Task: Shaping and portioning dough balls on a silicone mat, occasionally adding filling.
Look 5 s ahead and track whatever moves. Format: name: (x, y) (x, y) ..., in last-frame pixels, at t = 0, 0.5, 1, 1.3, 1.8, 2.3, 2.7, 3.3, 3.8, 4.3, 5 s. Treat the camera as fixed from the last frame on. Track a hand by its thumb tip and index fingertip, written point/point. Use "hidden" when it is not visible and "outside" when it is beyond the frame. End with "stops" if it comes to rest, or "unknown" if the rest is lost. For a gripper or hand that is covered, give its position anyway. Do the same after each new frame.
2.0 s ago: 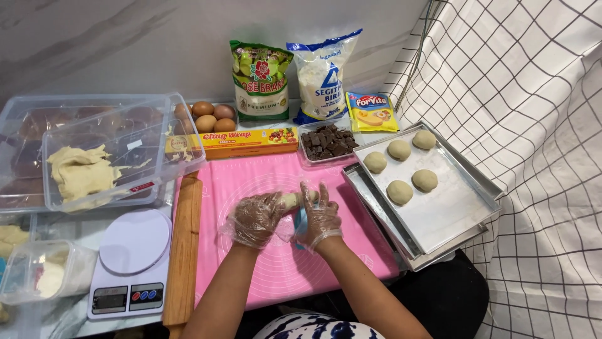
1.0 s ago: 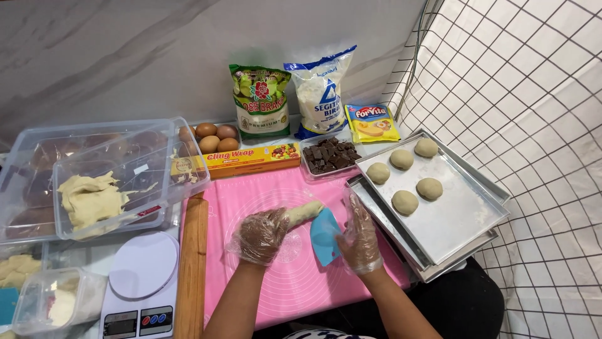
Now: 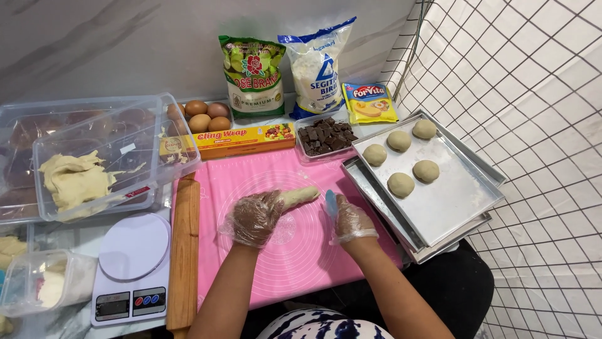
blue plastic dough scraper: (331, 204) (316, 172) (296, 181) (289, 181) (282, 184) (326, 161) (292, 184) (291, 184) (290, 185) (280, 186) (289, 189)
log of pale dough: (290, 199) (287, 199) (284, 199) (283, 198) (278, 200) (288, 199) (283, 201) (283, 196) (280, 203) (280, 199) (273, 202)
left hand: (286, 201)/(280, 195) (287, 202)/(280, 197) (286, 202)/(279, 198) (285, 202)/(278, 196) (285, 202)/(279, 196) (284, 204)/(279, 197) (283, 201)/(276, 198) (274, 204)/(270, 202) (280, 205)/(272, 206) (282, 201)/(275, 203) (268, 207)/(266, 201)
right hand: (328, 200)/(339, 206) (312, 179)/(322, 165) (296, 186)/(303, 175) (289, 190)/(295, 179) (286, 181)/(290, 164) (322, 152)/(336, 139) (293, 188)/(298, 170) (265, 184)/(276, 182) (289, 180)/(298, 177) (285, 195)/(294, 187) (287, 192)/(292, 181)

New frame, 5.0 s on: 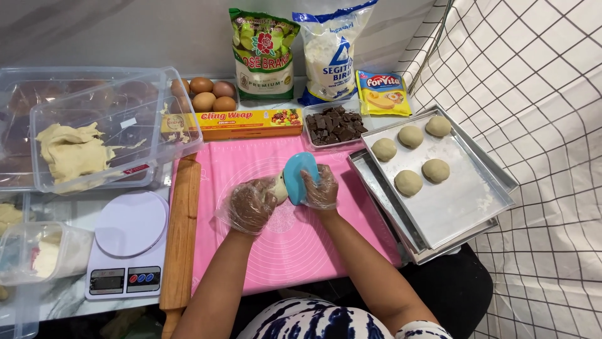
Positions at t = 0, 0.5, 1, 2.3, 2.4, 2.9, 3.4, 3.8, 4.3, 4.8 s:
blue plastic dough scraper: (299, 177) (297, 193) (306, 200) (306, 200) (306, 200) (306, 200) (306, 200) (306, 200) (306, 200) (302, 195)
left hand: (274, 194)/(273, 187) (278, 198)/(275, 191) (288, 201)/(277, 196) (287, 198)/(279, 193) stops
right hand: (295, 180)/(301, 169) (284, 187)/(281, 182) (291, 189)/(290, 180) (287, 185)/(288, 178) (286, 186)/(288, 181) (283, 192)/(280, 184) (281, 188)/(282, 183) (305, 160)/(300, 154) (305, 153)/(312, 131) (293, 209)/(317, 163)

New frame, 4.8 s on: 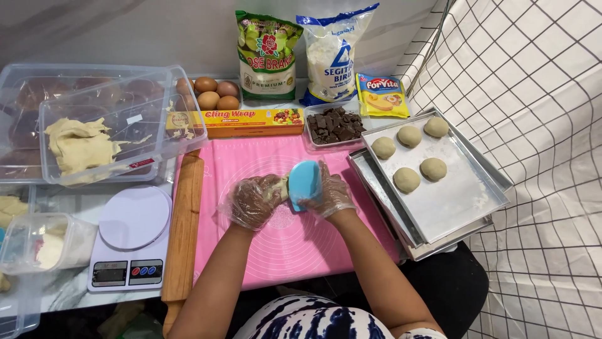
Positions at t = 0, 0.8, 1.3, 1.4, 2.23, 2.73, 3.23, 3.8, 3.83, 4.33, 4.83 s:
blue plastic dough scraper: (304, 185) (301, 180) (344, 150) (340, 154) (273, 150) (309, 198) (283, 179) (265, 170) (265, 169) (272, 167) (274, 180)
log of pale dough: (282, 188) (283, 187) (289, 183) (288, 182) (279, 184) (286, 185) (302, 177) (296, 176) (296, 176) (267, 187) (287, 181)
left hand: (284, 191)/(280, 186) (287, 193)/(284, 186) (279, 189)/(284, 186) (274, 187)/(283, 181) (281, 195)/(270, 195) (276, 184)/(278, 177) (274, 185)/(263, 185) (269, 179)/(270, 178) (269, 179)/(269, 177) (274, 198)/(269, 183) (275, 197)/(273, 191)
right hand: (294, 203)/(318, 158) (286, 198)/(313, 158) (341, 159)/(348, 140) (339, 157)/(347, 136) (267, 165)/(269, 138) (310, 198)/(312, 186) (285, 188)/(289, 168) (273, 176)/(271, 156) (274, 176)/(271, 157) (287, 144)/(287, 153) (279, 201)/(281, 175)

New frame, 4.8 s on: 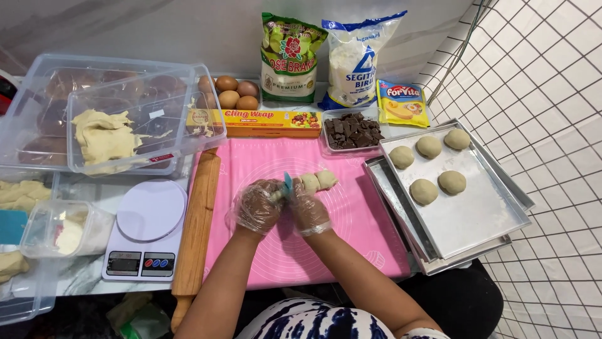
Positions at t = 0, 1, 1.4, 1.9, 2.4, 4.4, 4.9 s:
blue plastic dough scraper: (288, 186) (326, 211) (289, 182) (267, 171) (271, 166) (267, 186) (253, 181)
log of pale dough: (298, 186) (294, 186) (278, 190) (294, 180) (310, 182) (294, 181) (296, 184)
left hand: (286, 201)/(284, 195) (276, 197)/(262, 180) (251, 199)/(255, 187) (261, 197)/(263, 196) (267, 208)/(267, 194) (246, 207)/(252, 194) (252, 216)/(245, 195)
right hand: (289, 205)/(292, 179) (322, 207)/(332, 193) (285, 185)/(295, 167) (270, 186)/(268, 161) (280, 184)/(274, 169) (263, 192)/(266, 175) (256, 188)/(249, 170)

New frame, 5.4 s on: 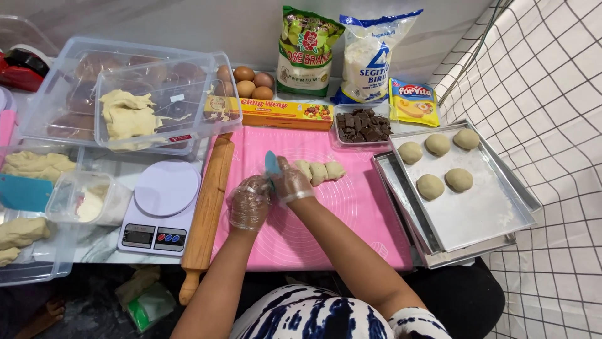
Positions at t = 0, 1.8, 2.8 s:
blue plastic dough scraper: (272, 166) (345, 196) (348, 192)
small piece of dough: hidden (270, 183) (217, 189)
left hand: (266, 190)/(261, 182) (260, 191)/(264, 183) (223, 194)/(220, 178)
right hand: (268, 172)/(273, 156) (348, 204)/(357, 177) (331, 219)/(328, 212)

